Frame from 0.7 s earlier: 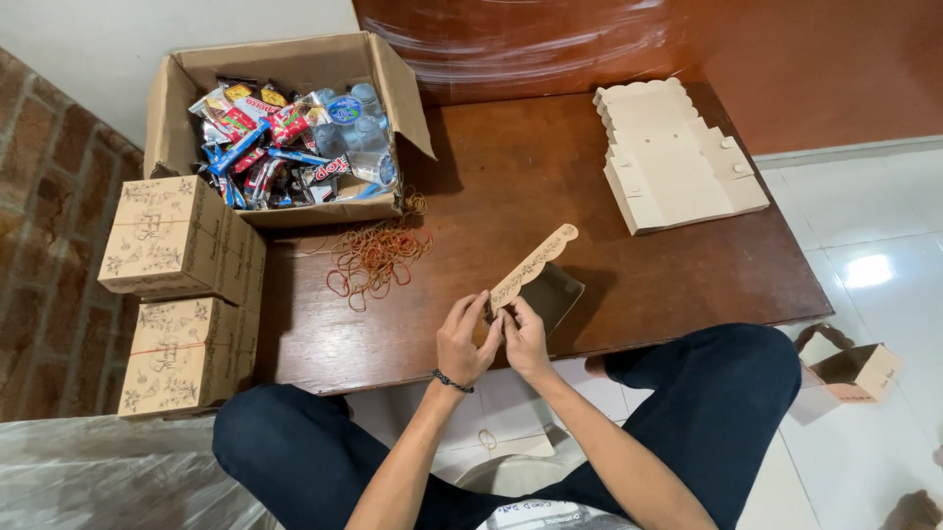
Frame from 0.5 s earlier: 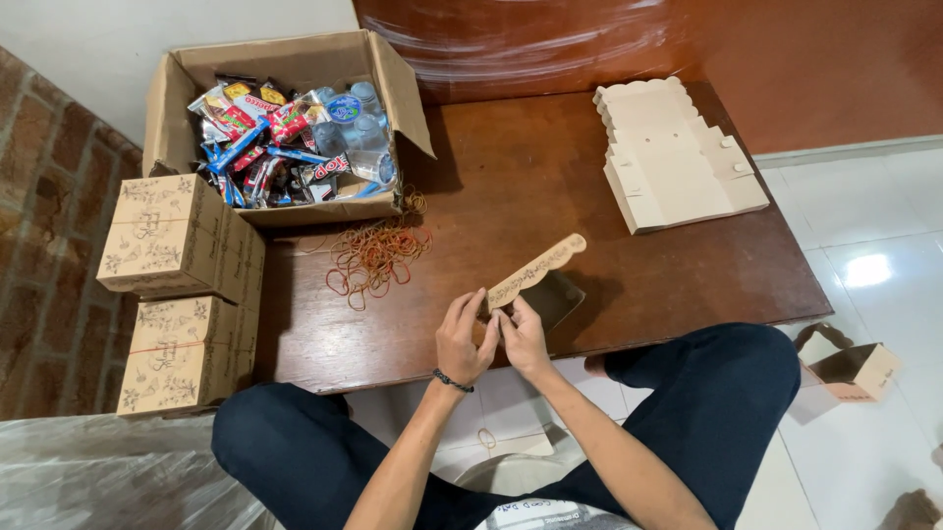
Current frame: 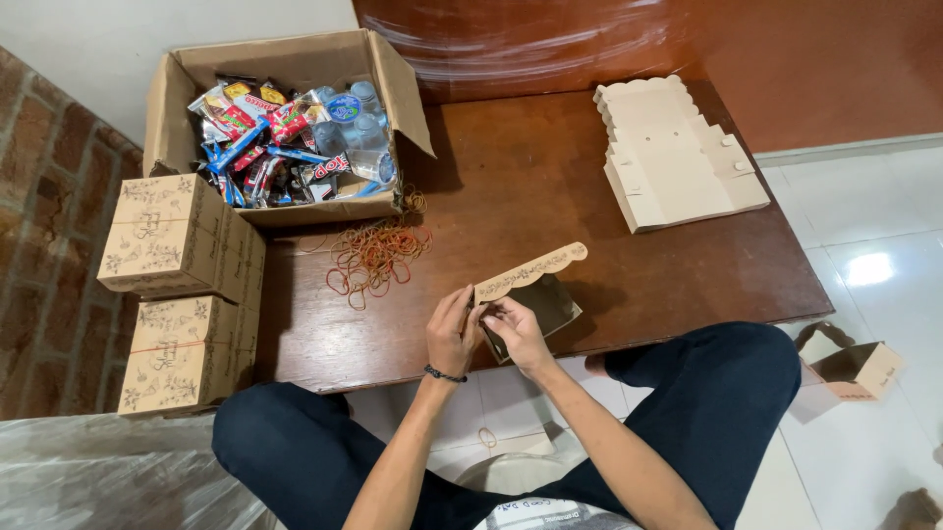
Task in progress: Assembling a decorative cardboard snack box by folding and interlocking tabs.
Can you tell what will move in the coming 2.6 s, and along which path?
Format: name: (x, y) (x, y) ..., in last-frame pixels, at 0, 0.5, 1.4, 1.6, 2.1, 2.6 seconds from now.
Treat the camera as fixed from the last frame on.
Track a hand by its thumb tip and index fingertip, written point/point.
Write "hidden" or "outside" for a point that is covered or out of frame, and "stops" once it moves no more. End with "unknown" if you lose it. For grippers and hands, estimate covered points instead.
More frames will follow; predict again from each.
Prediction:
scalloped cardboard snack box: (532, 299) (536, 305) (536, 303) (534, 303) (530, 306) (507, 319)
left hand: (477, 306)/(470, 283) (485, 309)/(477, 287) (481, 307)/(481, 294) (482, 309)/(477, 294) (476, 305)/(475, 291) (451, 295)/(454, 285)

